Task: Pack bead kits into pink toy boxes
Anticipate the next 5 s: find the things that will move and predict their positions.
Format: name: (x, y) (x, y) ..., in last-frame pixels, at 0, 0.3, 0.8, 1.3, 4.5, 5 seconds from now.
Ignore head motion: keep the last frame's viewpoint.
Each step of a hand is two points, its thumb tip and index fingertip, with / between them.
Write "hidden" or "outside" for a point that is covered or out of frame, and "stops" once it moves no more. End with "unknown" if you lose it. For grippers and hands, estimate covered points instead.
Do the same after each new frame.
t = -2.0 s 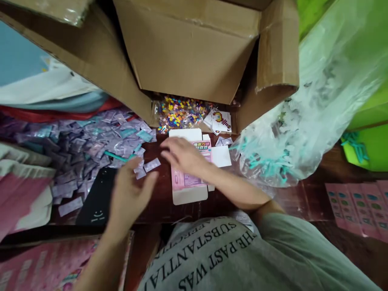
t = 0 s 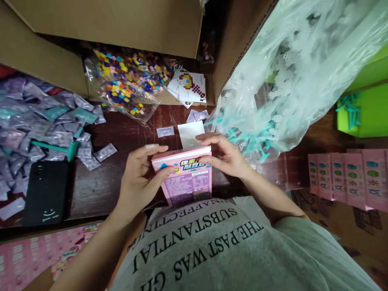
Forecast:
pink toy box: (185, 178) (177, 181) (169, 182) (158, 166) hidden hidden
white paper square: (192, 133) (192, 133) (192, 133) (190, 136) (201, 165) (278, 71)
bag of colorful beads: hidden hidden hidden hidden (199, 139) (299, 63)
left hand: (174, 168)/(161, 153) (161, 169)/(157, 165) (148, 168)/(145, 163) (129, 155)/(124, 152) unknown
right hand: (200, 163)/(199, 147) (191, 168)/(192, 160) (176, 168)/(179, 157) (187, 137)/(180, 118) (206, 147)/(204, 138) (291, 72)/(291, 70)

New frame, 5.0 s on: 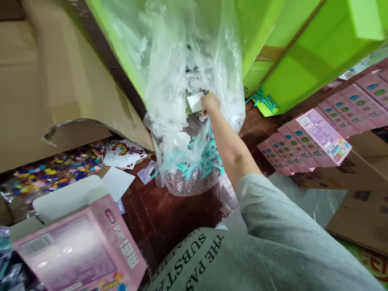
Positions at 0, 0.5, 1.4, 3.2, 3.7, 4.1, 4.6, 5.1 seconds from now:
pink toy box: hidden (99, 237) (146, 236) hidden hidden hidden (97, 259) (89, 266)
white paper square: (196, 102) (205, 126) hidden hidden hidden hidden hidden hidden
bag of colorful beads: (205, 92) (210, 108) (99, 227) hidden hidden hidden hidden hidden
teal plastic tweezers: hidden hidden hidden hidden (173, 162) (164, 164) (153, 166) (159, 161)
right hand: (203, 99)/(205, 97) (205, 119)/(203, 104) (97, 235)/(85, 205) (176, 160)/(171, 156) (183, 165)/(182, 165) (156, 172)/(149, 167) (158, 175)/(155, 171) (163, 171)/(162, 166)

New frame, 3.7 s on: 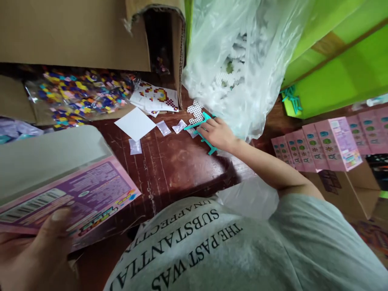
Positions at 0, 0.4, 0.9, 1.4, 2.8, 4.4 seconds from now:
pink toy box: hidden hidden (119, 178) (112, 180) (159, 174) (163, 181)
teal plastic tweezers: (195, 124) (186, 124) (174, 122) (180, 120) (148, 172) hidden
right hand: (206, 130)/(201, 132) (177, 129)/(170, 123) (177, 133)/(173, 129) (182, 131)/(181, 127) (169, 185)/(160, 165) (177, 174)/(180, 161)

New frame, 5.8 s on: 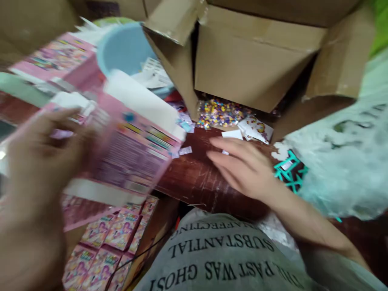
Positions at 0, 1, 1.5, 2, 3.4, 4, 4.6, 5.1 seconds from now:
pink toy box: (130, 145) (238, 186) (243, 188) (218, 181) hidden (207, 182) (222, 181) (238, 187)
white paper square: (232, 136) (232, 136) (232, 136) (231, 139) (256, 150) (276, 156) (320, 138) (258, 160)
bag of colorful beads: hidden hidden hidden hidden (241, 160) (260, 166) (268, 150) (273, 142)
left hand: (128, 139)/(117, 123) (225, 167)/(221, 158) (234, 170)/(228, 166) (203, 167)/(198, 167) unknown
right hand: (220, 164)/(208, 155) (255, 173)/(251, 163) (256, 171)/(254, 172) (232, 146)/(240, 139) (257, 154)/(254, 147) (274, 161)/(274, 155) (307, 141)/(310, 130) (259, 164)/(260, 149)

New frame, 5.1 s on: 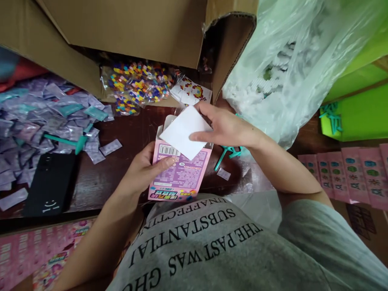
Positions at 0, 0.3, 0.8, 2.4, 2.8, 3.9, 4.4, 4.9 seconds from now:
pink toy box: (179, 168) (180, 165) (174, 162) hidden (132, 161) (163, 156) (177, 148) (218, 164)
white paper square: (187, 132) (196, 132) (208, 177) hidden hidden hidden hidden hidden
bag of colorful beads: (192, 106) (190, 97) hidden hidden hidden hidden hidden hidden
teal plastic tweezers: (220, 160) (220, 160) (220, 160) (200, 151) (181, 141) (192, 115) (216, 112) (357, 167)
left hand: (177, 158)/(170, 149) (176, 161)/(169, 150) (168, 162)/(160, 152) unknown
right hand: (191, 136)/(189, 117) (197, 97)/(202, 102) (202, 146)/(198, 129) (204, 148)/(200, 147) (184, 136)/(183, 136) (183, 136)/(186, 121) (200, 129)/(211, 132) (294, 147)/(285, 149)

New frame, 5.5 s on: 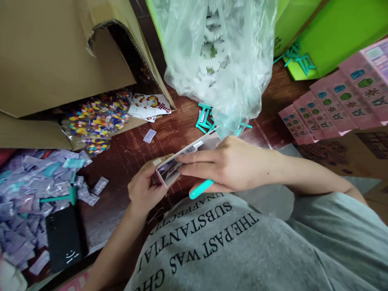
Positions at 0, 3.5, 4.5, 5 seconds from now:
pink toy box: (185, 160) (40, 198) (77, 199) hidden
teal plastic tweezers: (201, 189) (152, 152) hidden hidden
left hand: (177, 173)/(167, 162) (59, 211)/(11, 209) (68, 202)/(57, 201) unknown
right hand: (189, 192)/(183, 177) (151, 144)/(145, 149) (133, 158)/(135, 165) (273, 168)/(271, 170)

